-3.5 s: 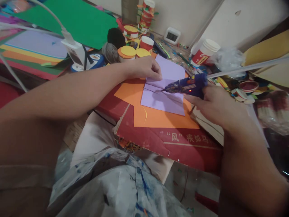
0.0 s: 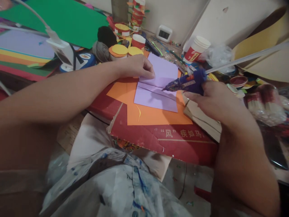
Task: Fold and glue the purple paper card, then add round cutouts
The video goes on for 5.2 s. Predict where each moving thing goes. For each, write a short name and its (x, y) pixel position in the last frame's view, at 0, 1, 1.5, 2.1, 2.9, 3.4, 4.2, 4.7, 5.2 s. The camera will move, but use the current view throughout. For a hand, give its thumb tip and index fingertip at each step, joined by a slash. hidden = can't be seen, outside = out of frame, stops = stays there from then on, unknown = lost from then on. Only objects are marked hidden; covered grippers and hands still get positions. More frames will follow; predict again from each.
blue hot glue gun: (190, 83) (196, 86) (182, 84) (166, 81) (205, 102) (225, 113) (226, 116) stops
folded purple paper card: (162, 74) (162, 76) (161, 72) (160, 70) (163, 77) (161, 77) (160, 76) (161, 77) (156, 72)
left hand: (151, 80)/(151, 80) (152, 80)/(152, 80) (152, 80)/(152, 81) (150, 79)/(154, 80) (152, 79)/(152, 79) (153, 78)/(154, 81) (152, 89)/(154, 86) (150, 93)/(156, 86) (154, 88)/(155, 80)
right hand: (187, 93)/(197, 98) (191, 97)/(203, 102) unknown

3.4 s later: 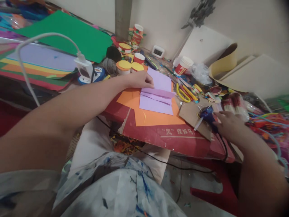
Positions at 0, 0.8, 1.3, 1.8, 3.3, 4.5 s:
folded purple paper card: (159, 86) (158, 86) (160, 87) (154, 82) (162, 88) (159, 85)
left hand: (153, 87)/(152, 89) (152, 96)/(153, 93) (151, 100)/(154, 94) (153, 95)/(153, 89) (153, 104)/(157, 82) (157, 104)/(160, 86)
right hand: (212, 119)/(207, 113) (161, 105)/(155, 99) (173, 114)/(166, 107) (157, 75)/(160, 64) (182, 104)/(177, 96) (154, 101)/(162, 93)

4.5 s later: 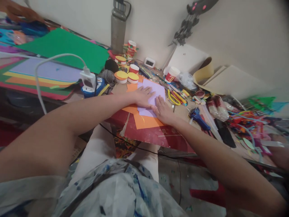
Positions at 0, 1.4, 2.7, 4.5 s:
folded purple paper card: (154, 92) (154, 93) (170, 66) (166, 92)
left hand: (153, 109)/(155, 93) (154, 110)/(151, 92) (155, 79)/(152, 80) (162, 86)/(156, 90)
right hand: (150, 106)/(156, 99) (148, 109)/(153, 99) (183, 69)/(180, 70) (182, 80)/(181, 81)

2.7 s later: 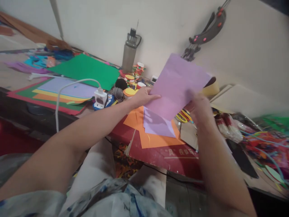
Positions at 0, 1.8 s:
folded purple paper card: (177, 86) (173, 109)
left hand: (163, 97)/(159, 97) (169, 105)/(163, 107)
right hand: (190, 90)/(187, 89) (190, 98)/(188, 99)

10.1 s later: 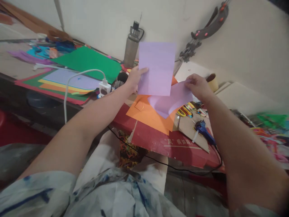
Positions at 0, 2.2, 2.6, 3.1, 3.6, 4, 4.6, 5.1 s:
folded purple paper card: (157, 68) (153, 110) (150, 104) (166, 88) (167, 90) (167, 91) stops
purple paper sheet: (173, 100) (177, 100) (165, 98) (168, 90) (168, 92) (167, 93) stops
left hand: (149, 68)/(148, 68) (152, 98)/(149, 100) (163, 88)/(157, 88) (160, 85)/(157, 88) (160, 88)/(159, 88) (159, 89)/(158, 89) (161, 90)/(159, 90) (164, 90)/(159, 90)
right hand: (185, 85)/(185, 83) (195, 82)/(202, 78) (174, 80)/(176, 74) (174, 90)/(171, 91) (173, 90)/(173, 92) stops

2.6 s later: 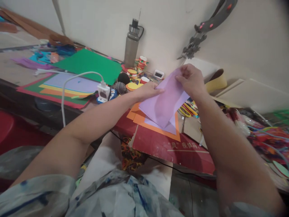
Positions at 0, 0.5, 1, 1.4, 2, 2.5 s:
folded purple paper card: (151, 105) (169, 88) (169, 89) (170, 91) stops
purple paper sheet: (168, 98) (171, 90) (170, 91) (170, 93) stops
right hand: (177, 78)/(179, 72) (176, 89)/(174, 91) (176, 90)/(176, 91) stops

